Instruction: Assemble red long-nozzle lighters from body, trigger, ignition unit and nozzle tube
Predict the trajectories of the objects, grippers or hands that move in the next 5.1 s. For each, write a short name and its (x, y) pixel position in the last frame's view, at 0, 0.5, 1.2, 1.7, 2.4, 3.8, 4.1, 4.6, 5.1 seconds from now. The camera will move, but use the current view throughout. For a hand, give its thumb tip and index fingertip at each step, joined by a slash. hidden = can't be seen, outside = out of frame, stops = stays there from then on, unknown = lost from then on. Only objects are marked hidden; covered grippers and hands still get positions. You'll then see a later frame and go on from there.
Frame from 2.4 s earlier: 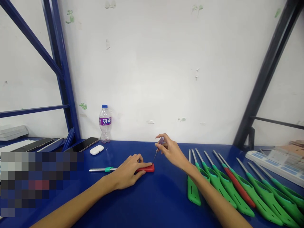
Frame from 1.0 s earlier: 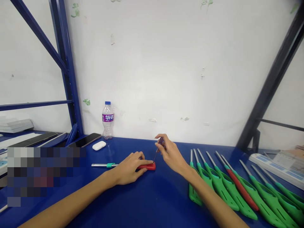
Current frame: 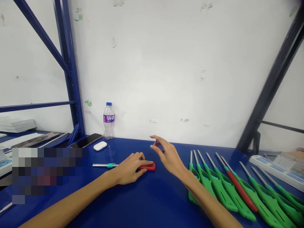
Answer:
right hand: (155, 146)/(150, 137) (157, 143)/(152, 136) (155, 143)/(151, 141) (155, 142)/(150, 140) (156, 144)/(150, 137) (159, 141)/(152, 138) (160, 142)/(153, 136) (158, 143)/(152, 136) (157, 144)/(151, 138)

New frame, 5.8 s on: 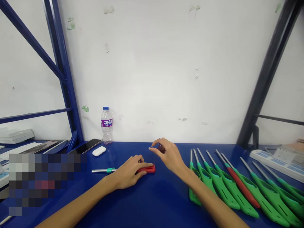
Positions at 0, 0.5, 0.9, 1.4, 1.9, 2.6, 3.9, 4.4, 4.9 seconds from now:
red long-nozzle lighter: (142, 169) (142, 167) (146, 156) (156, 143) (156, 146) (157, 153) (142, 153) (143, 153) (142, 162)
small screwdriver with red and purple handle: (157, 151) (155, 156) (154, 166) stops
left hand: (148, 171)/(154, 165) (147, 170)/(153, 161) (145, 162)/(149, 151) (140, 155)/(142, 147) (144, 159)/(143, 154) (147, 165)/(143, 171) (129, 151)/(130, 151) (130, 152)/(130, 154) (134, 156)/(141, 154)
right hand: (152, 148)/(152, 146) (156, 156)/(153, 156) (151, 155)/(151, 156) (163, 137)/(165, 144) (164, 138)/(161, 141) (164, 143)/(162, 149) (151, 146)/(145, 145) (149, 151)/(141, 147) (142, 168)/(138, 156)

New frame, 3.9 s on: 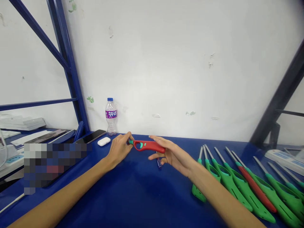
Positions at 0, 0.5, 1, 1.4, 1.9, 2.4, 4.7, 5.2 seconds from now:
red long-nozzle lighter: (146, 146) (146, 146) (146, 155) (146, 156) (147, 157) (145, 156) (161, 144) (162, 143)
left hand: (132, 143)/(133, 143) (133, 144)/(134, 146) (138, 148)/(144, 146) (141, 154)/(147, 149) (141, 154)/(148, 148) (139, 154)/(148, 145) unknown
right hand: (155, 139)/(149, 138) (153, 144)/(144, 140) (145, 161)/(141, 148) (146, 164)/(144, 152) (147, 163)/(150, 155) (145, 164)/(151, 157) (160, 148)/(158, 146) (161, 148)/(159, 146)

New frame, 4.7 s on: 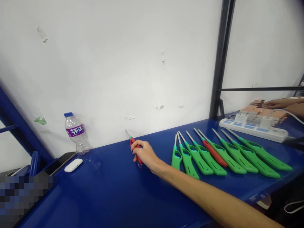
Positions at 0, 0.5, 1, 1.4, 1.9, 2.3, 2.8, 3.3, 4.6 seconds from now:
red long-nozzle lighter: (134, 147) (135, 146) (135, 145) (135, 146) (135, 140) (137, 140) (138, 138) (130, 151) (123, 155)
right hand: (134, 152)/(132, 150) (135, 152)/(133, 150) (135, 150)/(134, 148) (136, 151)/(134, 149) (135, 146)/(136, 145) (137, 145)/(138, 144) (138, 141)/(139, 141) (132, 150)/(130, 149) (137, 149)/(140, 150)

